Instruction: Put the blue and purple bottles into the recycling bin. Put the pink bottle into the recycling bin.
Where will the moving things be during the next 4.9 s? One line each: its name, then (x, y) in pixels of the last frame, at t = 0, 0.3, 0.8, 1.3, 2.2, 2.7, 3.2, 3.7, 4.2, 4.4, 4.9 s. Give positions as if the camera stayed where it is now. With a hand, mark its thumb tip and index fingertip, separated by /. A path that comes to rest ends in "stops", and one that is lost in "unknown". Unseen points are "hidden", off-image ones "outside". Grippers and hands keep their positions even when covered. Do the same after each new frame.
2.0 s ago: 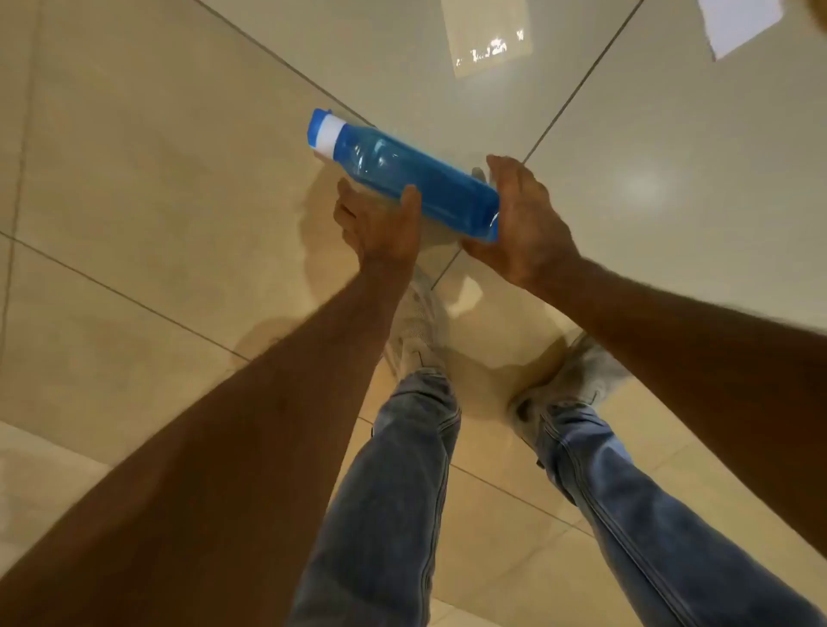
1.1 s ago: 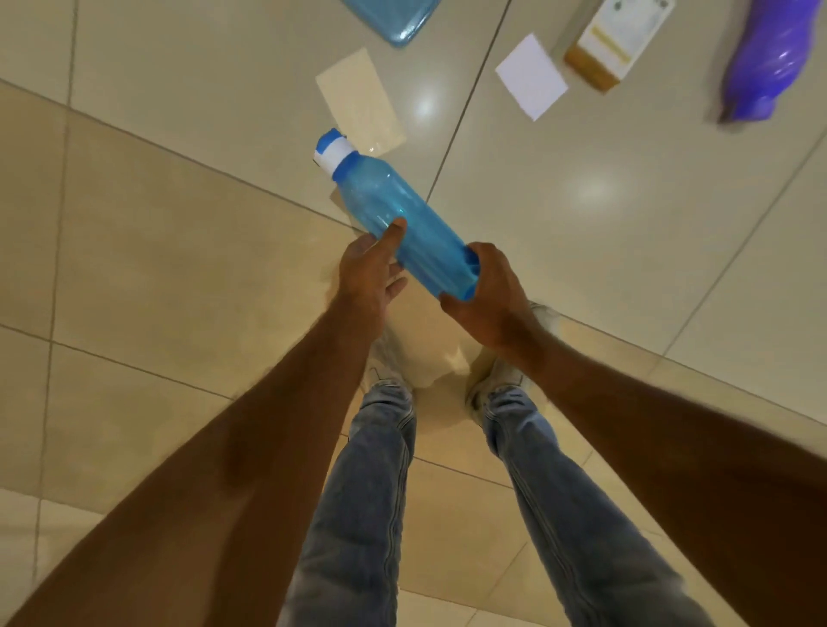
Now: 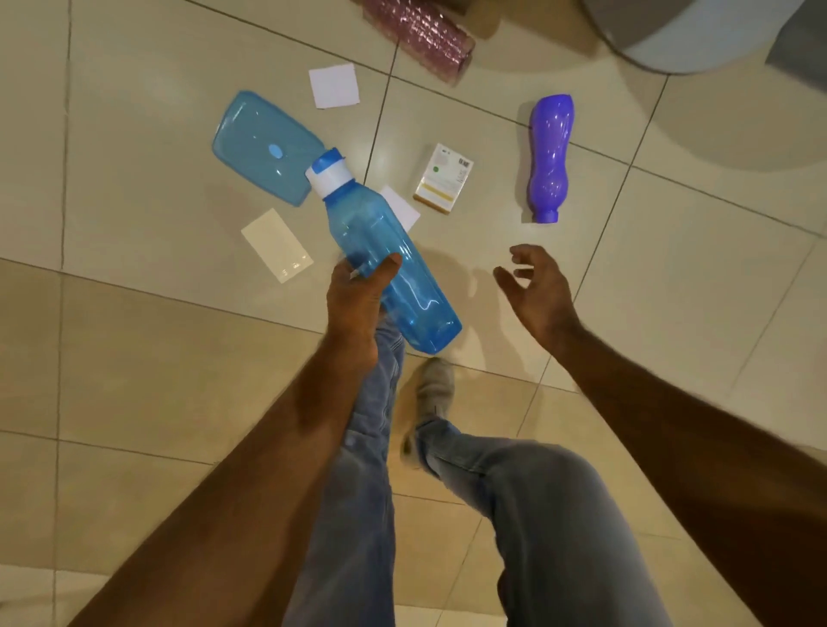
blue square bottle with white collar: (385, 255) (398, 204) (418, 168) (418, 164) (356, 8) outside outside hidden hidden hidden hidden
curvy opaque purple bottle: (550, 156) (550, 156) (550, 156) (549, 160) (494, 34) outside outside hidden hidden hidden hidden
left hand: (398, 262)/(376, 253) (412, 210)/(389, 202) (430, 175)/(414, 166) (429, 169)/(413, 164) (368, 6)/(340, 12) outside outside outside outside outside (384, 15)/(337, 6)
right hand: (495, 271)/(512, 251) (526, 201)/(550, 185) (535, 173)/(567, 150) (520, 181)/(554, 160) (465, 69)/(505, 27) outside outside outside outside (434, 7)/outside (433, 66)/(466, 20)

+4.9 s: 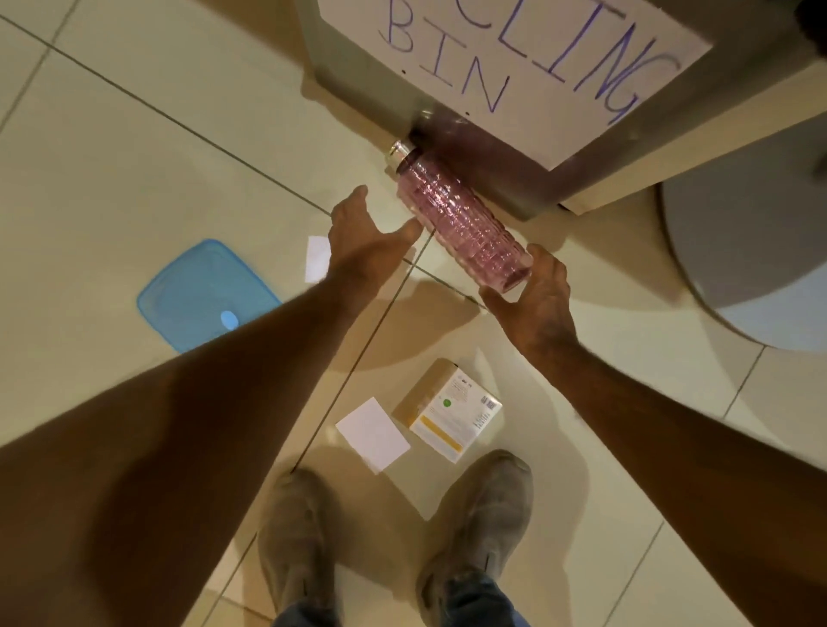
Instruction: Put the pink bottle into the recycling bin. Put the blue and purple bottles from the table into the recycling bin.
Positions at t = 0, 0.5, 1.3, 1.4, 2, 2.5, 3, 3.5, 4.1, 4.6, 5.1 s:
textured pink bottle with metal cap: (460, 220) (454, 225) (455, 271) (476, 250) hidden outside hidden hidden hidden hidden hidden
left hand: (424, 220)/(365, 187) (432, 175)/(415, 164) (356, 11)/outside unknown
right hand: (476, 288)/(532, 244) (472, 282)/(502, 237) (550, 477)/(672, 310) (613, 518)/(811, 280) unknown

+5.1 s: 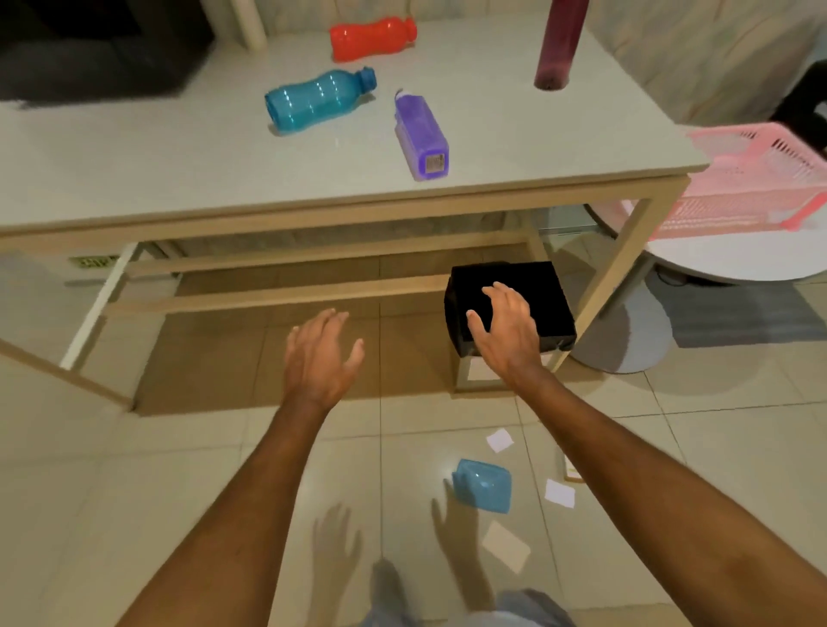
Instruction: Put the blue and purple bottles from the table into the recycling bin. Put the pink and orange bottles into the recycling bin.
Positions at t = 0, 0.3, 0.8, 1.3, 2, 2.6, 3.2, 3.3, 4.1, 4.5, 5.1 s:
curvy teal bottle: (320, 100) (320, 100) (320, 100) (321, 90) (340, 89) (467, 126) (477, 289) (474, 295) (487, 300) hidden hidden
purple square bottle with white collar: (421, 136) (421, 136) (421, 136) (420, 133) (434, 117) (550, 195) (532, 325) (524, 330) (517, 322) hidden hidden
left hand: (358, 342)/(343, 315) (313, 256)/(303, 232) (315, 119)/(301, 98) (331, 104)/(313, 71) (341, 98)/(325, 83) (462, 122)/(463, 118) (483, 287)/(476, 284) (479, 294)/(472, 290) (493, 299)/(482, 293) (490, 300)/(486, 287) (475, 319)/(475, 302)
right hand: (474, 313)/(487, 290) (429, 238)/(454, 216) (391, 118)/(426, 91) (396, 129)/(443, 103) (409, 120)/(447, 110) (522, 187)/(566, 194) (518, 314)/(544, 329) (514, 318)/(537, 333) (516, 310)/(528, 320) (509, 316)/(525, 320) (500, 330)/(518, 334)

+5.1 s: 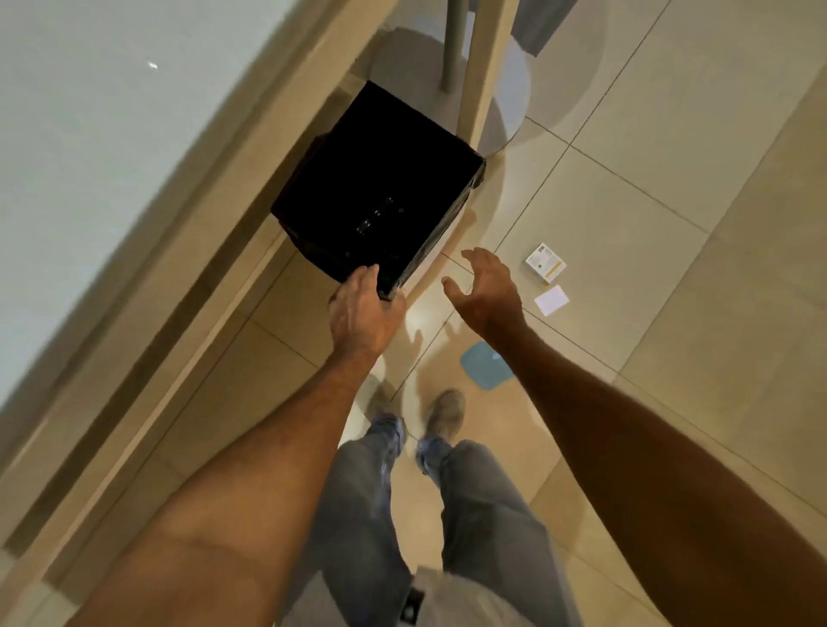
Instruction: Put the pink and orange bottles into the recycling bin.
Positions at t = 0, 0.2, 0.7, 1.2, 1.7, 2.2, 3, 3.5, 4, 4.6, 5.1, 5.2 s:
left hand: (401, 294)/(371, 265) (409, 325)/(376, 290) (460, 313)/(402, 222) unknown
right hand: (446, 281)/(464, 256) (463, 309)/(486, 279) (501, 295)/(545, 234) outside unknown

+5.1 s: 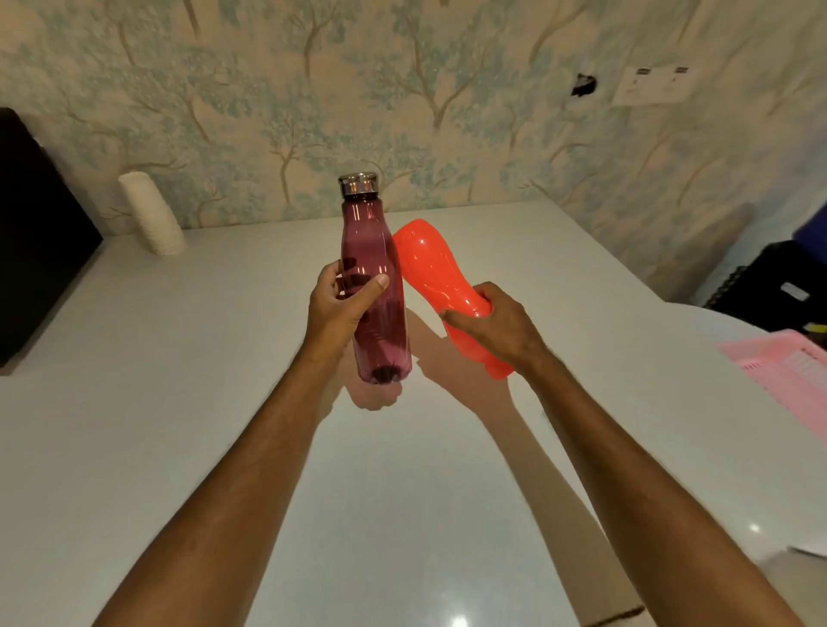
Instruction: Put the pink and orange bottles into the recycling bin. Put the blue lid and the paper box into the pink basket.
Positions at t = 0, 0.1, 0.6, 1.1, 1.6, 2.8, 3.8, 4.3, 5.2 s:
smooth dark pink bottle with metal cap: (375, 282) (399, 303) (592, 503) outside outside (533, 589) hidden hidden hidden
curvy orange bottle: (450, 295) (476, 314) (728, 577) outside outside (567, 608) hidden hidden hidden
left hand: (385, 278)/(363, 262) (410, 298)/(387, 280) (613, 508)/(568, 450) outside outside (548, 586)/(532, 573) outside outside outside
right hand: (443, 312)/(464, 296) (470, 331)/(491, 312) (722, 611)/(730, 559) outside outside (564, 606)/(564, 614) outside outside outside

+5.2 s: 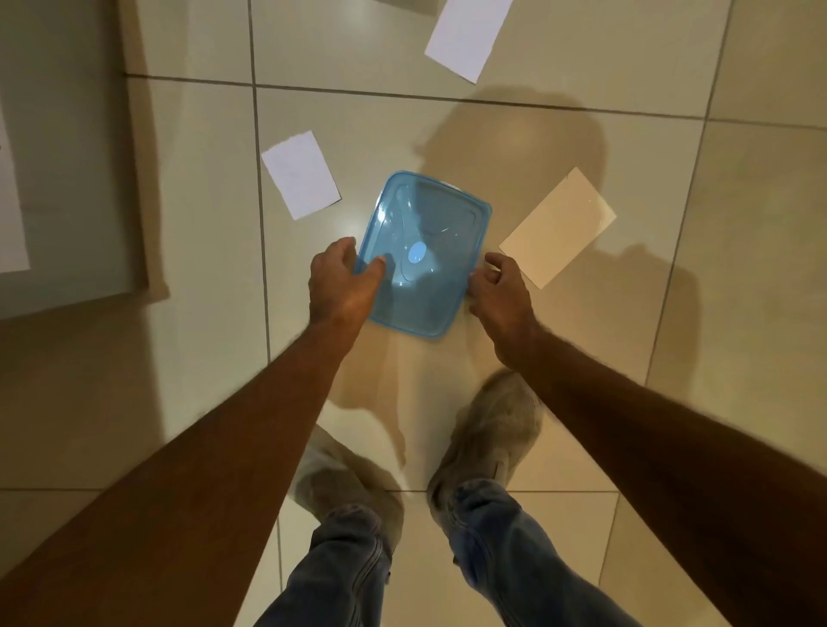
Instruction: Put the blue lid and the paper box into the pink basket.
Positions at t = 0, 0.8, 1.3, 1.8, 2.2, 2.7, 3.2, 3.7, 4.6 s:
translucent blue lid: (421, 255) (365, 175) (310, 105) (316, 127) (325, 208) hidden hidden hidden hidden
small white paper box with yellow stripe: outside outside outside outside (521, 23) hidden hidden hidden hidden
left hand: (383, 255)/(354, 243) (316, 198)/(314, 181) (261, 141)/(258, 117) (266, 167)/(261, 141) (242, 257)/(234, 223) unknown
right hand: (473, 274)/(488, 258) (446, 124)/(449, 103) outside (395, 8)/outside (502, 123)/(594, 4) unknown

